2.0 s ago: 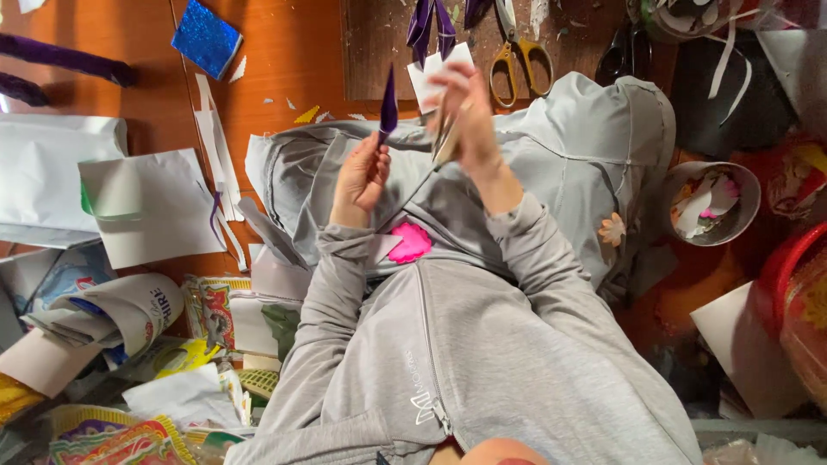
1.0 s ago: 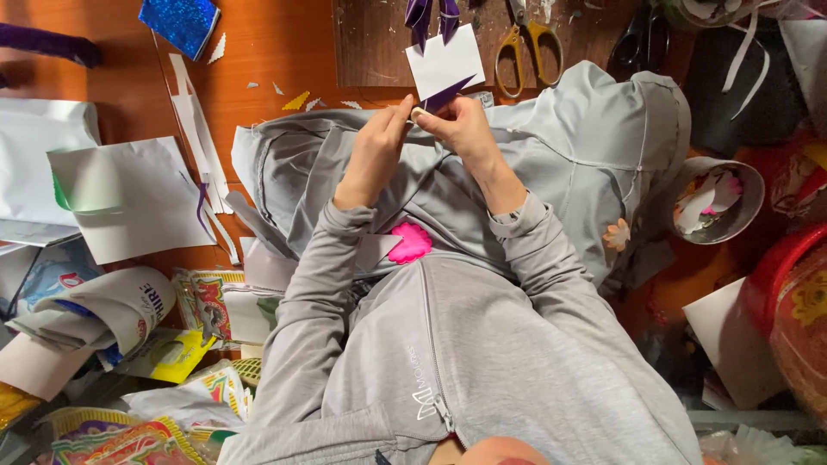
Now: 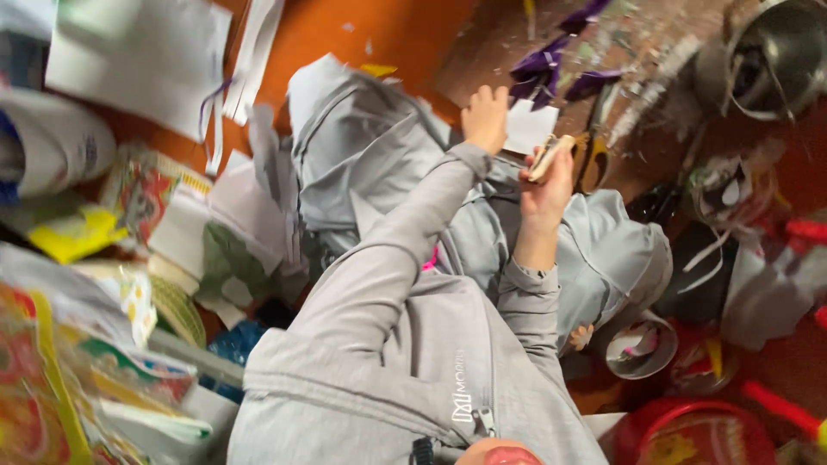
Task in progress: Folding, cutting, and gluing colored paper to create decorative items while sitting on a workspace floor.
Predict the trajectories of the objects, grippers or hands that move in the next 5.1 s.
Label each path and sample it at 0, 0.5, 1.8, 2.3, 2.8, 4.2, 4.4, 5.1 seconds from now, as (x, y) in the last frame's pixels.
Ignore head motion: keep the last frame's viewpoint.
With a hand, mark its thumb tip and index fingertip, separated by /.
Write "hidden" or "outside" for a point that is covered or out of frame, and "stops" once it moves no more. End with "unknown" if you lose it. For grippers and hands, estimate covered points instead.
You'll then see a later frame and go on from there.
cream stapler: (549, 158) (544, 154) (538, 143) (538, 146) (525, 153) (533, 143) (526, 143) (675, 245)
left hand: (503, 124)/(503, 96) (503, 100)/(503, 89) unknown
right hand: (567, 150)/(559, 141) (564, 144)/(542, 141) (553, 130)/(537, 128) (554, 133)/(536, 127) (543, 144)/(526, 140) (548, 129)/(531, 126) (539, 128)/(522, 126) (686, 244)/(692, 230)

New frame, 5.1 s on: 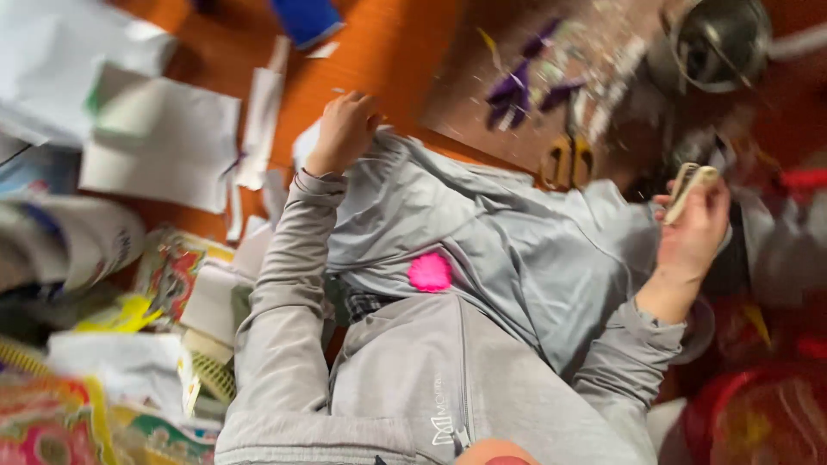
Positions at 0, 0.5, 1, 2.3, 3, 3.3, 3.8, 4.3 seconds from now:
folded purple paper cone: (508, 93) (508, 93) (508, 93) (508, 93) (508, 93) (495, 62) (585, 119) (702, 197)
red plastic basket holding a packet of decorated paper: (762, 420) (762, 420) (762, 420) (762, 420) (762, 420) (762, 420) (762, 420) (702, 419)
left hand: (376, 116)/(370, 108) (393, 113)/(382, 107) (466, 139)/(465, 129) (514, 100)/(540, 62) (547, 78)/(541, 20) (531, 84)/(536, 41) (534, 141)/(542, 118) (534, 196)/(534, 187)
right hand: (698, 186)/(701, 172) (629, 306)/(640, 292) (639, 283)/(662, 281) (575, 158)/(589, 157) (554, 173)/(564, 168) (600, 176)/(609, 164) (744, 220)/(749, 192) (687, 387)/(679, 374)

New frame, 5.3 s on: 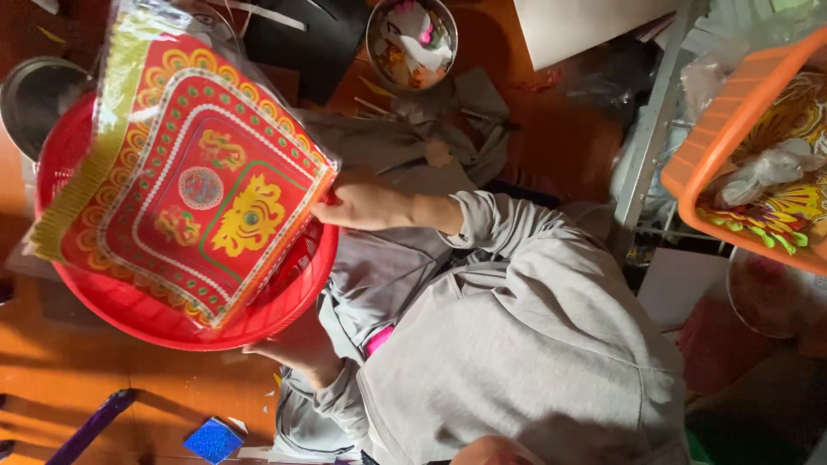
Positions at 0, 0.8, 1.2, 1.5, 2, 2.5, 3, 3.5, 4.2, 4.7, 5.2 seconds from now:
red plastic basket holding a packet of decorated paper: (187, 207) (141, 290) (154, 273) (163, 266) (184, 219) (257, 160) (399, 47) (401, 41) (405, 30) stops
large off-white paper sheet: (588, 26) (600, 17) outside outside (443, 92) stops
gold foil bundle with cut strips: hidden hidden hidden outside outside outside outside outside (361, 93) (212, 241) (234, 209)
brown work board: (157, 247) (157, 247) (157, 247) (157, 247) (157, 247) (157, 247) (157, 247) (157, 247) (157, 247) (157, 247) (122, 370)
left hand: (293, 288)/(295, 268) (274, 333)/(268, 308) (276, 350)/(269, 327) (277, 337)/(269, 315) (273, 332)/(264, 313) (302, 292)/(277, 268) (406, 257)/(385, 222) (424, 266)/(416, 234) (412, 331)/(418, 302) (268, 379)/(264, 365) (271, 363)/(256, 370)
right hand: (315, 209)/(321, 207) (570, 27)/(567, 28) outside (512, 12)/outside (478, 59)/(481, 51) (425, 124)/(399, 102) (505, 51)/(476, 45) unknown

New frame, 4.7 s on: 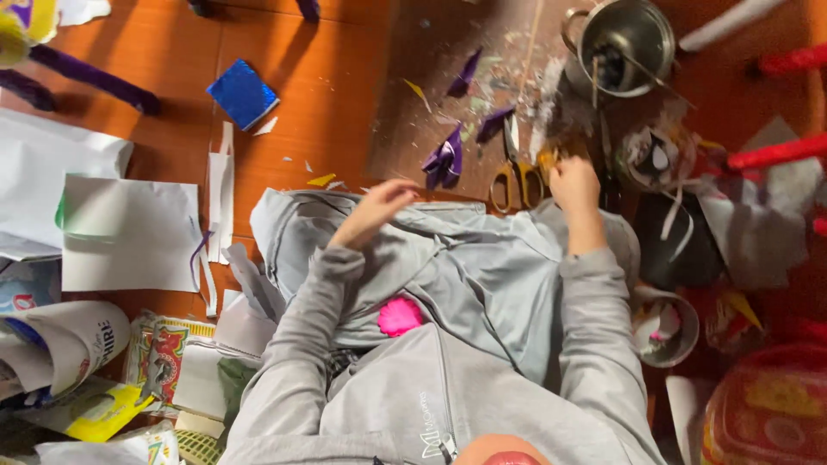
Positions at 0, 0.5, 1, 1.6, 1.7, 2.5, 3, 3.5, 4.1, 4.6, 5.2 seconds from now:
folded purple paper cone: (443, 159) (443, 159) (443, 159) (443, 159) (443, 159) (443, 159) (443, 159) (443, 159) (444, 145) (447, 140) (438, 133)
brown work board: (498, 84) (499, 87) (510, 88) (513, 78) (514, 75) (509, 74) (499, 94) stops
wooden glue stick: (596, 84) (596, 84) (596, 84) (596, 84) (596, 84) (596, 84) (596, 84) (596, 84) (596, 84) (615, 79) (588, 83)
left hand: (411, 199)/(418, 189) (371, 159)/(360, 137) (378, 160)/(374, 128) (377, 148)/(373, 116) (378, 146)/(370, 114) (379, 148)/(374, 111) (379, 148)/(375, 123) (441, 170)/(438, 154) (445, 157)/(439, 146) (442, 152)/(440, 134) (435, 142)/(430, 134)
right hand: (552, 167)/(558, 170) (597, 149)/(600, 147) (594, 153)/(608, 148) (611, 136)/(636, 134) (618, 133)/(645, 133) (637, 136)/(658, 128) (627, 124)/(635, 118) (628, 112)/(608, 119) (616, 98)/(608, 110) (624, 98)/(628, 87) (602, 121)/(600, 112)

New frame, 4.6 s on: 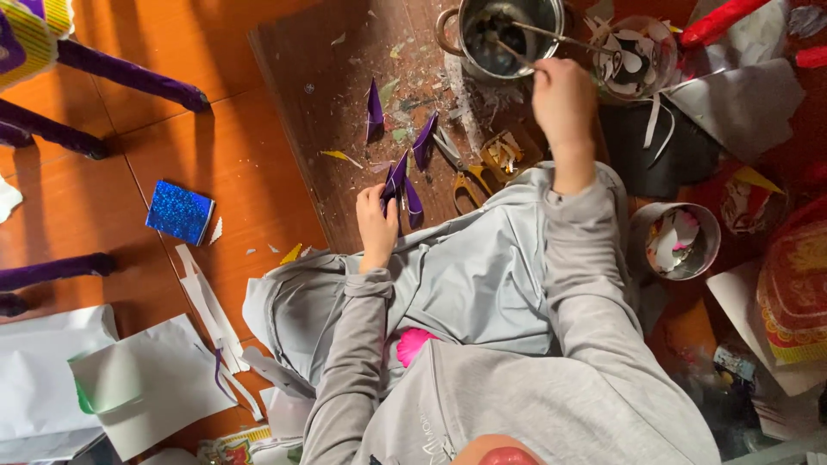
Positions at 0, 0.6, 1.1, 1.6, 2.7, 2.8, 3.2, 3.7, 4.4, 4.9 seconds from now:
folded purple paper cone: (394, 180) (384, 177) (385, 193) (414, 208) (339, 235) (342, 235) (371, 230) (397, 209) (401, 209) (400, 217)
wooden glue stick: (519, 56) (490, 82) (494, 98) (440, 173) (385, 248) (384, 252) (407, 222) hidden hidden hidden
left hand: (392, 199)/(382, 184) (382, 191)/(374, 185) (377, 202)/(372, 200) (399, 229)/(406, 216) (355, 253)/(344, 235) (359, 253)/(344, 236) (380, 246)/(370, 228) (399, 237)/(400, 224) (403, 235)/(404, 224) (403, 238)/(406, 228)
right hand: (535, 74)/(534, 62) (521, 115)/(515, 106) (522, 128)/(511, 119) (447, 190)/(440, 184) (451, 242)/(442, 235) (451, 245)/(440, 239) (484, 202)/(470, 202) unknown

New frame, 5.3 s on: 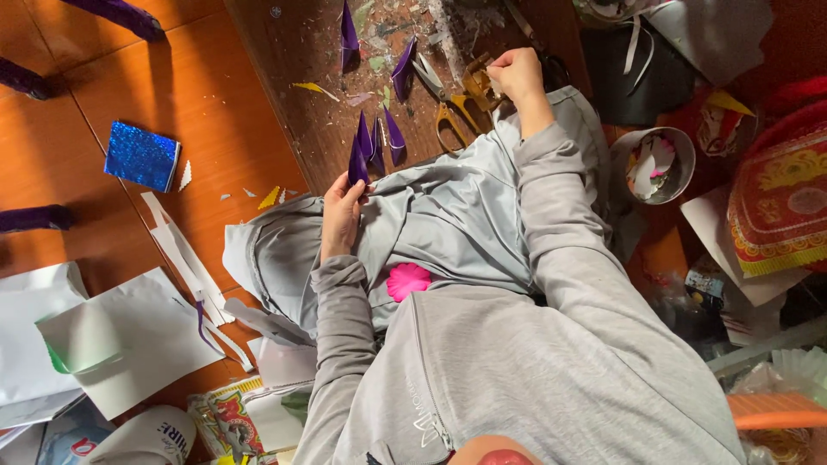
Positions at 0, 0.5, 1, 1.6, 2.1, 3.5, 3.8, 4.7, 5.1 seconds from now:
folded purple paper cone: (358, 158) (357, 166) (370, 153) (358, 156) (364, 154) (397, 118) stops
folded purple paper cone: (364, 134) (364, 134) (364, 134) (364, 134) (364, 134) (351, 120) (326, 125) (335, 128) (345, 139)
wooden glue stick: hidden hidden hidden hidden hidden hidden hidden (405, 123) (389, 137)
thin gold foil strip: (488, 67) (486, 65) (391, 144) (370, 154) (375, 156) hidden hidden hidden hidden
left hand: (363, 182)/(364, 170) (361, 182)/(363, 172) (383, 177)/(378, 154) (373, 167)/(379, 167) (373, 172)/(379, 170) (346, 133)/(332, 131) (322, 131)/(323, 130) (343, 146)/(331, 127) (352, 156)/(338, 136)
right hand: (491, 68)/(494, 66) (493, 52)/(502, 54) (402, 138)/(407, 139) (376, 150)/(378, 151) (374, 165)/(371, 159) unknown

